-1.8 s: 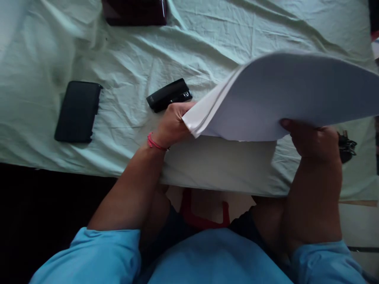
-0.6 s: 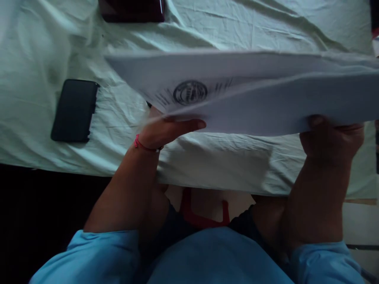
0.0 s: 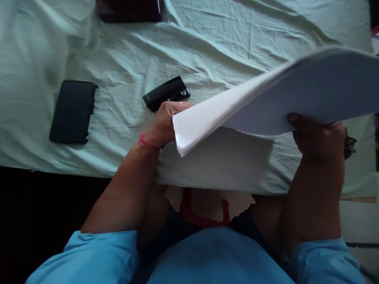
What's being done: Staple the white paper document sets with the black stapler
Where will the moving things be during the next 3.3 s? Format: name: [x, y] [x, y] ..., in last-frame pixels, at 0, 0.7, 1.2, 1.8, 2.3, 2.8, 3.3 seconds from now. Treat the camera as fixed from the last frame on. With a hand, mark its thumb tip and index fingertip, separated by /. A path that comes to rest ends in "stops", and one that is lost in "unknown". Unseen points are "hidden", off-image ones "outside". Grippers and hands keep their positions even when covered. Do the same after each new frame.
stack of white paper sheets: [272, 99] [248, 80] [246, 79] [277, 91] [270, 91] [267, 91] [268, 95]
left hand: [207, 116]/[195, 123] [200, 96]/[203, 104] [202, 98]/[207, 102] [196, 96]/[193, 113] [193, 103]/[189, 106] [189, 106]/[189, 94] [192, 111]/[186, 94]

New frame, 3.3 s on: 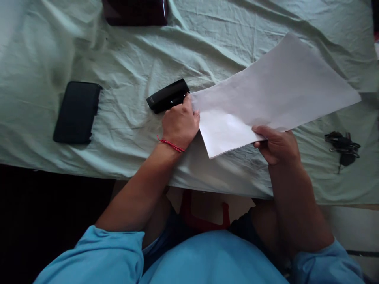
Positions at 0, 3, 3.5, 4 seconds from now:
stack of white paper sheets: [271, 99] hidden [275, 128] [248, 124]
black stapler: [168, 95] [186, 105] [181, 99] [181, 99]
left hand: [194, 114]/[189, 96] [191, 104]/[197, 99] [203, 100]/[208, 118] [212, 116]/[207, 119]

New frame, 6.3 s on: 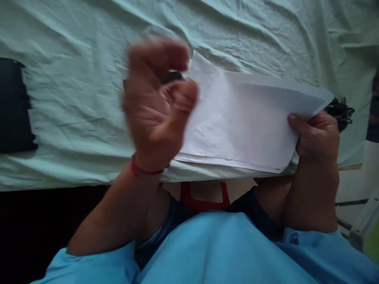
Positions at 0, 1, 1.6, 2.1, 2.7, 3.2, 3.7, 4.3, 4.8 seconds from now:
stack of white paper sheets: [246, 120] [267, 112] [265, 110] [266, 103] [272, 98] [276, 87] [277, 89] [279, 89] [279, 92]
left hand: [213, 95]/[199, 72] [221, 115]/[205, 116] [214, 113]/[197, 123] [208, 115]/[197, 126] [208, 111]/[196, 125] [207, 128]/[205, 128] [208, 122]/[201, 130] [204, 127]/[202, 130] [202, 119]/[204, 124]
right hand: [288, 119]/[293, 109] [309, 115]/[315, 107] [303, 113]/[306, 107] [307, 113]/[311, 108] [313, 110]/[315, 107] [317, 108]/[318, 106] stops

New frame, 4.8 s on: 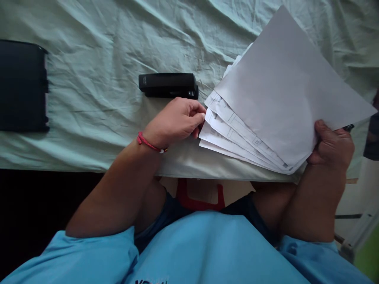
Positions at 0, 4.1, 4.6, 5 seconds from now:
stack of white paper sheets: [283, 101] [270, 145] [271, 150] [266, 98]
left hand: [207, 120]/[209, 124] [222, 121]/[217, 111] [222, 120]/[222, 120] [223, 92]/[219, 103]

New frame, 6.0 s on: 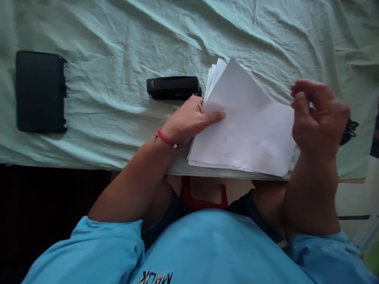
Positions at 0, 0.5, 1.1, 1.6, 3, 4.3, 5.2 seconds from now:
stack of white paper sheets: [249, 126] [253, 139] [267, 135] [265, 136] [272, 127] [271, 128] [265, 128]
left hand: [231, 114]/[226, 116] [239, 128]/[238, 120] [213, 149]/[246, 120] [218, 151]/[241, 119] [225, 143]/[230, 126] [228, 133]/[224, 140] [224, 124]/[226, 135]
right hand: [300, 95]/[291, 85] [256, 99]/[253, 102] [281, 97]/[275, 93] [278, 103]/[274, 97] [285, 103]/[285, 98] [288, 101]/[289, 96] [282, 98]/[279, 97]

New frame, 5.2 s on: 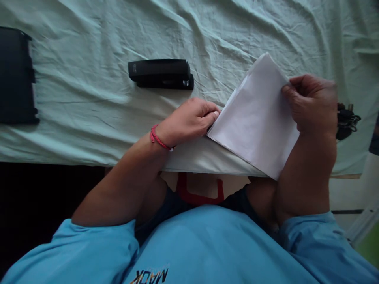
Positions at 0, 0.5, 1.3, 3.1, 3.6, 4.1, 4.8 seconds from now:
stack of white paper sheets: [264, 122] [260, 115] [274, 56] [260, 52] [265, 56] [273, 76] [273, 70]
black stapler: [160, 73] [160, 73] [160, 73] [160, 73] [160, 73] [160, 73] [171, 77]
left hand: [220, 116]/[221, 129] [218, 107]/[210, 116] [212, 81]/[196, 83] [208, 92]/[201, 75] [206, 70]/[202, 83] [212, 92]/[205, 97] [189, 74]/[181, 69]
right hand: [284, 90]/[281, 88] [286, 91]/[291, 74] [329, 82]/[317, 91] [314, 106]/[330, 90] [297, 105]/[316, 93] [297, 103]/[310, 95] [293, 98]/[308, 91]

